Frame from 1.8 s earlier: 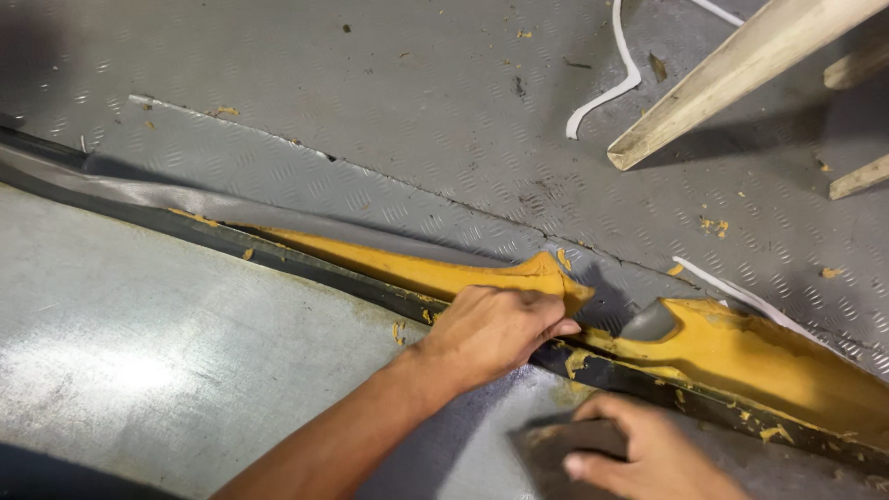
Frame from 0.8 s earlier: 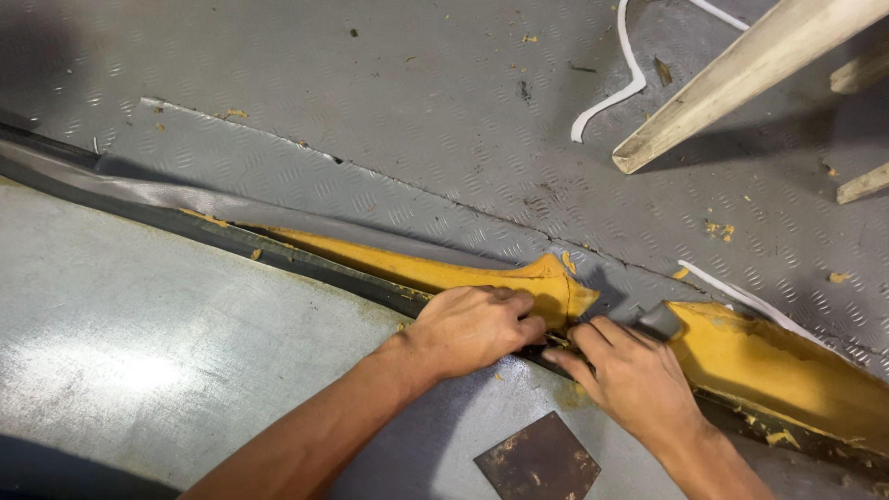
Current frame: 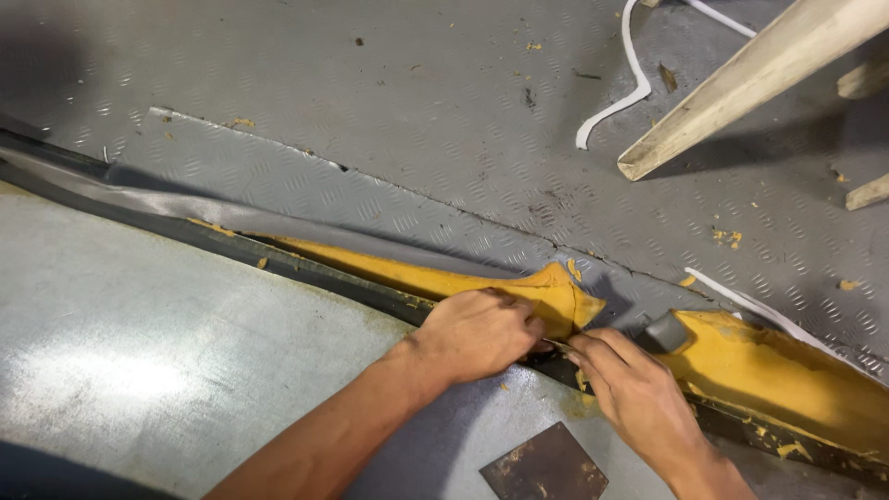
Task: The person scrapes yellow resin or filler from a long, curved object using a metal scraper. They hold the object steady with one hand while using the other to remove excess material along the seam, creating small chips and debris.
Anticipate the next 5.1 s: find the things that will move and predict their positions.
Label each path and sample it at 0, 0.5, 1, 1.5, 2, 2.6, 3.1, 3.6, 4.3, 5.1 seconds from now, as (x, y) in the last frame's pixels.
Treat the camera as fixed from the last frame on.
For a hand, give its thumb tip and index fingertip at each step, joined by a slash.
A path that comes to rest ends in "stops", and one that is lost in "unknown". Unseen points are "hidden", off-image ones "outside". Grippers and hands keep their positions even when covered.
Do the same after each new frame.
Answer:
left hand: (534, 347)/(518, 335) (479, 335)/(474, 322) (480, 333)/(448, 315) stops
right hand: (578, 364)/(575, 345) (567, 372)/(564, 341) (497, 341)/(536, 341) (504, 337)/(543, 344) (541, 352)/(529, 328) (536, 354)/(529, 335) (497, 331)/(523, 337) (503, 333)/(523, 340) (510, 333)/(517, 329) (501, 332)/(518, 331)

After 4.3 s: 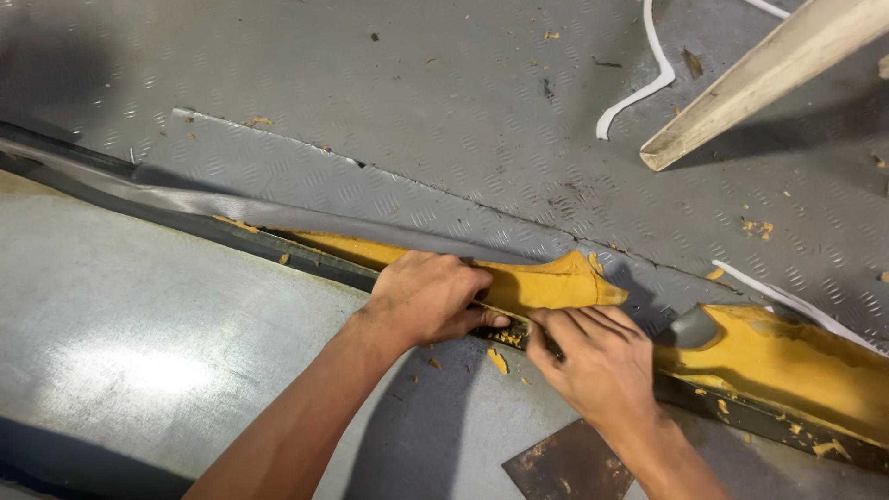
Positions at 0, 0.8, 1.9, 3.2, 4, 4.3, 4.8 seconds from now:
left hand: (505, 325)/(472, 303) (508, 329)/(474, 304) (597, 357)/(597, 346) (635, 348)/(601, 330) (603, 366)/(585, 341) (604, 367)/(582, 346) (633, 344)/(597, 334)
right hand: (538, 325)/(545, 321) (529, 324)/(545, 322) (572, 422)/(588, 379) (548, 452)/(574, 400) (594, 447)/(630, 380) (605, 421)/(616, 361) (601, 473)/(631, 402)

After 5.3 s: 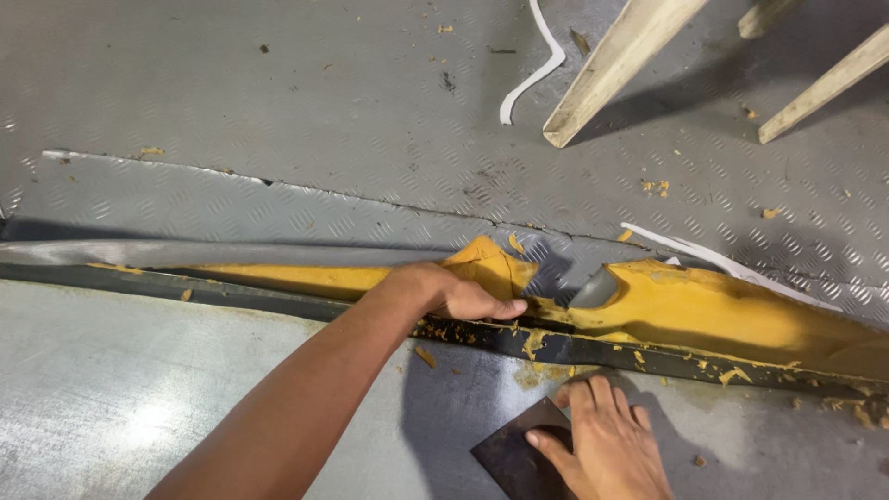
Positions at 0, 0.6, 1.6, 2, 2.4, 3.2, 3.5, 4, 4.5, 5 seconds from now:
flat metal scraper: (525, 451) (541, 476) (657, 373) (662, 372) (647, 366) (642, 361) (643, 360) (628, 355) (638, 353) (655, 367)
left hand: (526, 312)/(500, 297) (534, 296)/(512, 292) stops
right hand: (534, 437)/(566, 393) (535, 478)/(549, 456) (666, 395)/(653, 337) (677, 408)/(660, 353) (668, 401)/(655, 341) (666, 399)/(654, 340) (670, 396)/(646, 326) (661, 395)/(640, 333) (660, 394)/(644, 334) (697, 397)/(640, 331)

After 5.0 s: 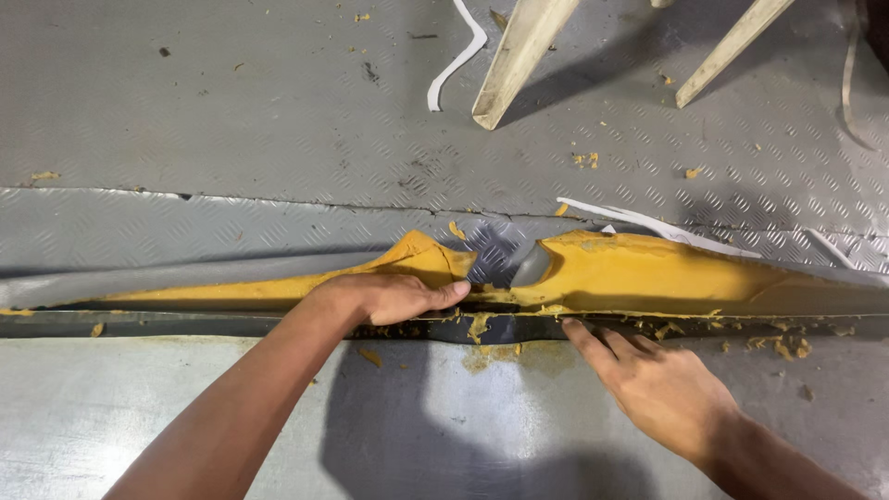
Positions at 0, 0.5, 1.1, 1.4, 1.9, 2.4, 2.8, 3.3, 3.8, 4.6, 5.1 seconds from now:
flat metal scraper: (594, 347) (601, 350) (587, 353) (591, 369) (595, 372) (587, 373) (588, 370) (590, 377) (573, 369) (577, 371) (558, 368)
right hand: (633, 371)/(577, 315) (634, 386)/(583, 320) (617, 384)/(573, 325) (604, 403)/(569, 339) (634, 385)/(563, 325) (607, 384)/(556, 319) (612, 379)/(555, 316) (612, 388)/(557, 323) (602, 379)/(546, 319) (595, 385)/(541, 321) (586, 376)/(531, 320)

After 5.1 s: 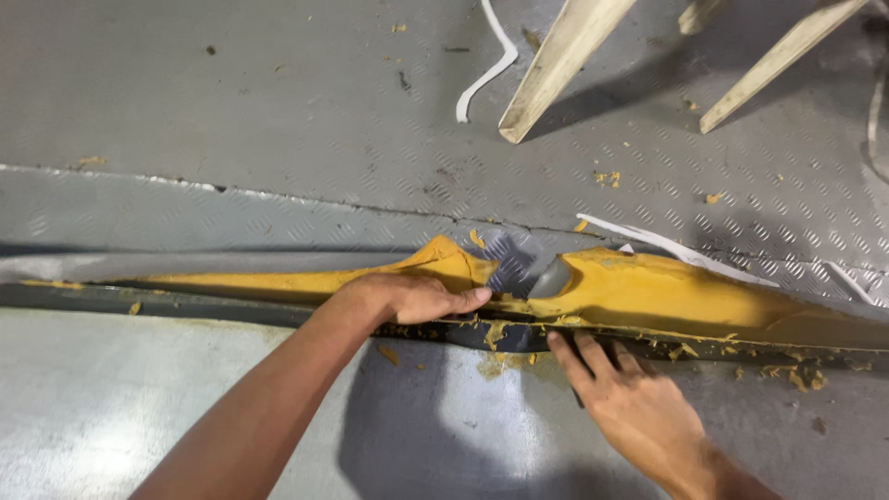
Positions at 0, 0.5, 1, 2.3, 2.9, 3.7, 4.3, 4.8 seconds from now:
flat metal scraper: (583, 378) (594, 385) (664, 341) (634, 350) (647, 355) (660, 358) (740, 386) (559, 355)
left hand: (492, 298)/(473, 296) (493, 296)/(469, 300) (494, 290)/(458, 310) (512, 335)/(510, 318) (525, 340)/(509, 322) (528, 341)/(508, 322) stops
right hand: (611, 388)/(559, 329) (617, 401)/(562, 339) (663, 353)/(666, 330) (637, 357)/(642, 337) (657, 362)/(665, 348) (659, 364)/(665, 347) (745, 382)/(756, 369) (547, 351)/(598, 343)

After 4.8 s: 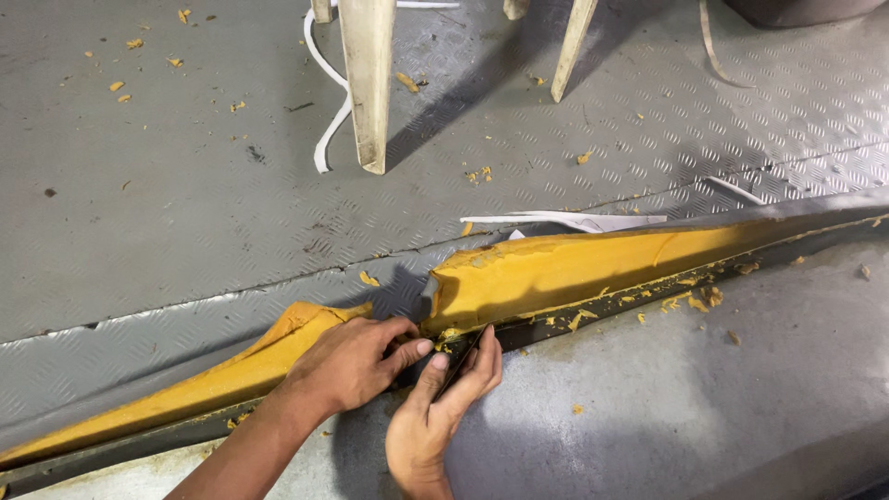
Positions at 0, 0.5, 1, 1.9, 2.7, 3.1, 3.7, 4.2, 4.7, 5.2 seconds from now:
flat metal scraper: (456, 358) (453, 357) (469, 362) (476, 371) (478, 355) (484, 352) (500, 344) (503, 341) (509, 339) (502, 346)
left hand: (427, 349)/(410, 345) (467, 377)/(449, 334) (428, 393)/(446, 354) (454, 409)/(461, 355) (465, 374)/(469, 346) (472, 375)/(474, 346) (494, 362)/(490, 347) (494, 365)/(493, 359) (501, 365)/(497, 348) (481, 375)/(483, 344)
right hand: (442, 359)/(492, 332) (429, 373)/(484, 336) (595, 239)/(589, 225) (601, 225)/(598, 220) stops

